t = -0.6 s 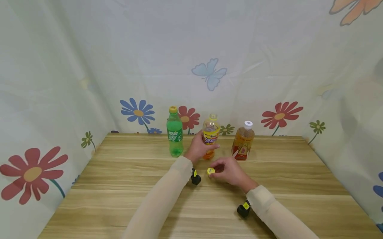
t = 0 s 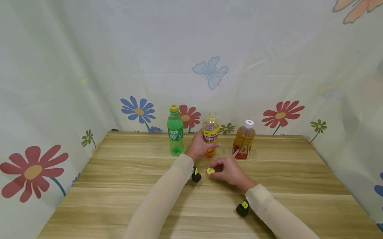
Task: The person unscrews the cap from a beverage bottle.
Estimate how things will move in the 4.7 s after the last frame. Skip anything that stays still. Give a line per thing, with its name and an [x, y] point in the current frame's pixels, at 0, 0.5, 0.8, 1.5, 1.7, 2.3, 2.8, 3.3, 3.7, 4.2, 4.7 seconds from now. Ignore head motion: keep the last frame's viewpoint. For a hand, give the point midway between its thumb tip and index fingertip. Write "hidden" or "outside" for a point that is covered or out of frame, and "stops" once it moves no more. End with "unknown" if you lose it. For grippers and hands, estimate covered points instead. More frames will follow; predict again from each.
left hand: [218, 135] [218, 136] [218, 136] [218, 136] [217, 137] [213, 138] [211, 139] [209, 141] [206, 141] [214, 143] [229, 148]
right hand: [212, 170] [212, 171] [212, 171] [212, 172] [212, 172] [212, 170] [214, 162] [218, 158] [219, 155] [225, 150] [239, 138]

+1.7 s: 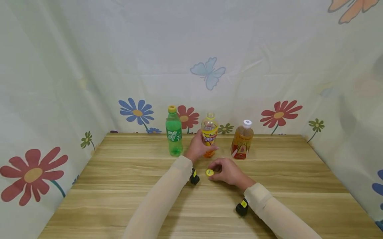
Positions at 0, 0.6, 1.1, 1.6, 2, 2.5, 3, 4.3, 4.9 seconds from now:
left hand: [215, 138] [212, 138] [209, 140] [208, 141] [204, 141] [212, 144] [228, 148] [241, 139] [243, 137]
right hand: [211, 172] [211, 170] [213, 162] [217, 158] [218, 155] [224, 150] [237, 138] [250, 121] [247, 121]

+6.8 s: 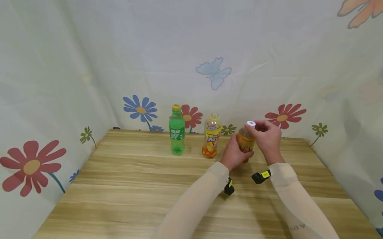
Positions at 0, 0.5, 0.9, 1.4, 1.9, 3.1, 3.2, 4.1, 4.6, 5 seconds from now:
amber tea bottle with orange-red label: [245, 142] [243, 144] [235, 148] [228, 154] [219, 162] [212, 172] stops
white bottle cap: [251, 124] [248, 126] [242, 129] [233, 133] [224, 141] [216, 153] stops
left hand: [249, 142] [247, 144] [240, 147] [235, 150] [228, 158] [221, 165] stops
right hand: [251, 123] [248, 125] [242, 128] [234, 132] [225, 140] [215, 152] stops

